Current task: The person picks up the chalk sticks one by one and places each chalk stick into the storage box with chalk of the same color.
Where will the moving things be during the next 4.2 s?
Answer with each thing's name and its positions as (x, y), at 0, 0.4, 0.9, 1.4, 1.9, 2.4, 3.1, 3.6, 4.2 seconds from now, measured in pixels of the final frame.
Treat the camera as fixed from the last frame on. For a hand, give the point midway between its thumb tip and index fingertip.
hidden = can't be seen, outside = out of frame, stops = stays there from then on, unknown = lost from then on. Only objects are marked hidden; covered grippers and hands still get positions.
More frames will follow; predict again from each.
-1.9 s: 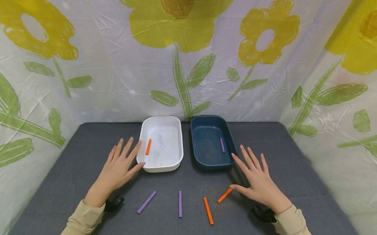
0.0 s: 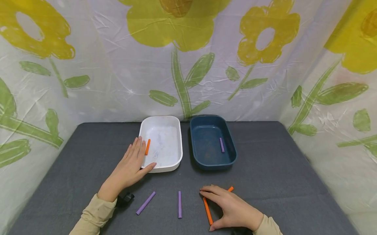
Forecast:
orange chalk stick: (208, 211) (208, 209) (205, 207) (203, 204) (199, 199) (195, 194) (187, 182) (179, 168) (169, 151)
right hand: (200, 209) (200, 209) (198, 206) (195, 203) (192, 197) (190, 192) (181, 180) (173, 168) (163, 151)

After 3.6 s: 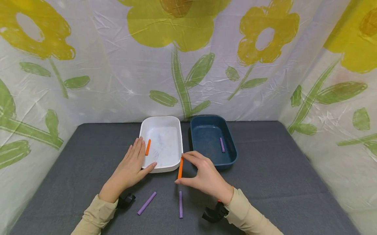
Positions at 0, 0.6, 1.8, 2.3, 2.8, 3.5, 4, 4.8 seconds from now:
orange chalk stick: (180, 168) (169, 151) (161, 131) (161, 132) (161, 140) (162, 146) stops
right hand: (174, 168) (164, 151) (157, 131) (157, 132) (155, 140) (158, 151) stops

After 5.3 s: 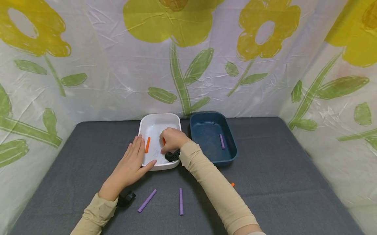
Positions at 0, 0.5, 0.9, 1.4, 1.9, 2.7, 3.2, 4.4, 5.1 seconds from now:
right hand: (160, 149) (163, 146) (158, 147) (156, 147) (156, 146) (155, 145) (152, 136) (163, 127) (183, 133)

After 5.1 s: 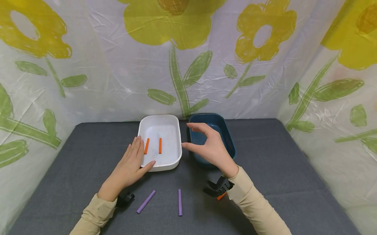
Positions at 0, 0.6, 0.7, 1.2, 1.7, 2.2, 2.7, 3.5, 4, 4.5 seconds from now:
orange chalk stick: (222, 196) (222, 196) (222, 196) (222, 196) (222, 196) (222, 196) (223, 192) (221, 191) (218, 190) (216, 188)
right hand: (182, 134) (205, 153) (209, 156) (219, 174) (219, 190) (218, 191) (219, 191) (218, 188) (215, 187) (214, 186)

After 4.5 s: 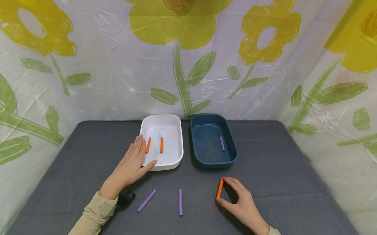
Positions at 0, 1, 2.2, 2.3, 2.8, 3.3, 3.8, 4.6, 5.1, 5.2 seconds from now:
orange chalk stick: (220, 188) (211, 178) (197, 157) (195, 154) (187, 142) (181, 136) (175, 135) hidden hidden hidden
right hand: (215, 187) (206, 178) (193, 156) (191, 154) (183, 142) (177, 136) (172, 135) (173, 140) stops

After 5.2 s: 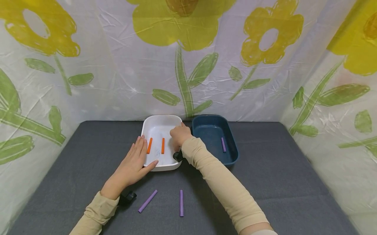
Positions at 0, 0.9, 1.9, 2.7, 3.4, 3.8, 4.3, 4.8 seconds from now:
right hand: (174, 143) (173, 144) (163, 139) unknown

